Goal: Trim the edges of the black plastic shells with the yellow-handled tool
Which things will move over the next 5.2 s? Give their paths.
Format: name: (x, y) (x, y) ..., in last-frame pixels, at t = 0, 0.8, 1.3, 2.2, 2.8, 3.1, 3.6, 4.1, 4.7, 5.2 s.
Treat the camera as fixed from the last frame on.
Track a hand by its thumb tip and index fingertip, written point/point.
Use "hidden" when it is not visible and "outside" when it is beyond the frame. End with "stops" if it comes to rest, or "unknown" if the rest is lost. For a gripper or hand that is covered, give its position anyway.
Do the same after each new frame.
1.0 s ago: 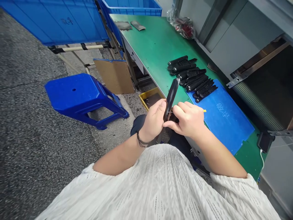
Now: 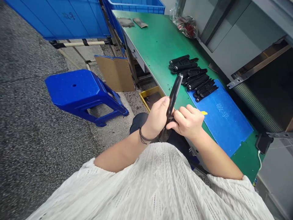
black plastic shell: (171, 108) (164, 103) (152, 102) (167, 126) (171, 129) (171, 125) (168, 127) (169, 129) (169, 121) (166, 115)
yellow-handled trimming tool: (189, 116) (182, 128) (174, 121) (180, 129) (183, 132) (197, 125) (196, 115) (200, 112) (190, 120) (182, 127)
left hand: (170, 95)/(173, 108) (162, 87)/(168, 98) (146, 92)/(153, 96) (166, 121)/(166, 122) (170, 121)/(166, 127) (170, 116)/(167, 126) (172, 107)/(177, 118) (172, 113)/(172, 125) (170, 101)/(172, 115) (162, 88)/(169, 105)
right hand: (163, 125)/(179, 120) (156, 140)/(172, 133) (170, 121)/(168, 116) (173, 132)/(172, 130) (163, 136)/(178, 133) (166, 131)/(181, 130) (182, 117)/(185, 114) (174, 117)/(185, 116) (164, 128)/(176, 122) (157, 138)/(171, 133)

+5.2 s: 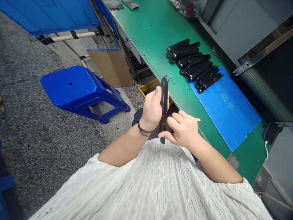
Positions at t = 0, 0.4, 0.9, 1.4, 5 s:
black plastic shell: (164, 110) (157, 105) (154, 105) (141, 101) (228, 28)
yellow-handled trimming tool: (183, 122) (180, 127) (179, 128) (172, 114) (258, 40)
left hand: (156, 79)/(167, 98) (149, 71)/(159, 91) (143, 80)/(152, 89) (128, 81)/(137, 89) (245, 18)/(226, 59)
right hand: (156, 135)/(171, 128) (153, 143)/(168, 133) (156, 135)/(170, 136) (175, 120)/(171, 102) (237, 29)/(227, 56)

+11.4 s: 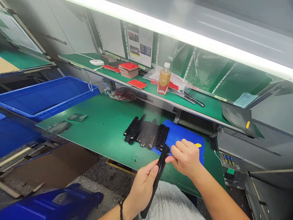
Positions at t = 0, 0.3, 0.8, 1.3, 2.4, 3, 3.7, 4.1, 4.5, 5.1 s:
black plastic shell: (155, 180) (156, 177) (154, 170) (153, 165) (152, 156) (156, 178) (163, 168) (159, 181) (161, 185) (166, 177)
yellow-handled trimming tool: (187, 149) (180, 157) (173, 165) (172, 171) (166, 177) (178, 170) (186, 167) (188, 158) (189, 158) (188, 163)
left hand: (159, 165)/(166, 162) (158, 160)/(165, 157) (154, 152)/(162, 157) (150, 148)/(158, 150) (145, 145)/(143, 140) (159, 170)/(156, 180) (161, 160)/(163, 175) (163, 159)/(165, 172) (164, 166)/(166, 181) (162, 182)/(157, 185)
right hand: (165, 161)/(176, 156) (160, 171)/(169, 164) (151, 185)/(163, 174) (150, 197)/(162, 182) (156, 176)/(158, 179) (155, 206)/(167, 184) (163, 175)/(172, 176) (170, 168)/(175, 159) (169, 176)/(174, 164) (167, 191)/(180, 178)

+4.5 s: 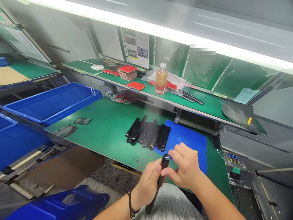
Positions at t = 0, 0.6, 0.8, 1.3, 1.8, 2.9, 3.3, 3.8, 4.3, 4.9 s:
black plastic shell: (158, 182) (162, 174) (162, 172) (159, 179) (162, 178) (160, 191) (158, 190) (159, 183) (162, 181) (158, 171)
yellow-handled trimming tool: (185, 155) (184, 159) (190, 159) (185, 158) (177, 167) (180, 182) (192, 178) (193, 165) (193, 155) (181, 161)
left hand: (161, 163)/(163, 178) (158, 179)/(155, 182) (159, 172)/(159, 183) (161, 167)/(163, 177) (157, 185)/(156, 182) (158, 203)/(163, 191) (157, 205)/(158, 189) (160, 164)/(160, 179) (166, 158)/(166, 174) (157, 142)/(159, 159)
right hand: (164, 173)/(171, 161) (161, 186)/(176, 174) (162, 177)/(174, 169) (165, 174)/(171, 166) (160, 198)/(169, 181) outside/(172, 197) (167, 219)/(184, 205) (171, 186)/(177, 171) (166, 167)/(178, 163) (157, 178)/(168, 170)

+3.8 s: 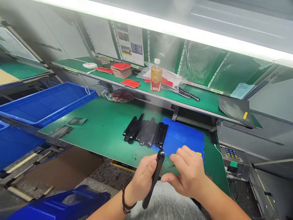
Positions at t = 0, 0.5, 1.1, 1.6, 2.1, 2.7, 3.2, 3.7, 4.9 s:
black plastic shell: (154, 178) (157, 176) (153, 167) (149, 158) (146, 154) (144, 152) (161, 152) (162, 159) (155, 163)
yellow-handled trimming tool: (188, 159) (188, 149) (176, 156) (172, 165) (173, 169) (181, 164) (175, 162) (178, 163) (171, 163)
left hand: (155, 160)/(156, 174) (162, 154)/(162, 169) (153, 139)/(155, 155) (146, 131)/(149, 148) (138, 131)/(143, 140) (133, 138)/(140, 143) (145, 136)/(149, 146) (166, 159)/(162, 159) (156, 160)/(150, 168)
right hand: (164, 180)/(172, 166) (161, 162)/(174, 159) (152, 173)/(164, 166) (146, 184)/(161, 176) (145, 185)/(161, 179) (170, 161)/(170, 158) (167, 159)/(170, 159) (167, 165)/(169, 157) (171, 168)/(169, 166)

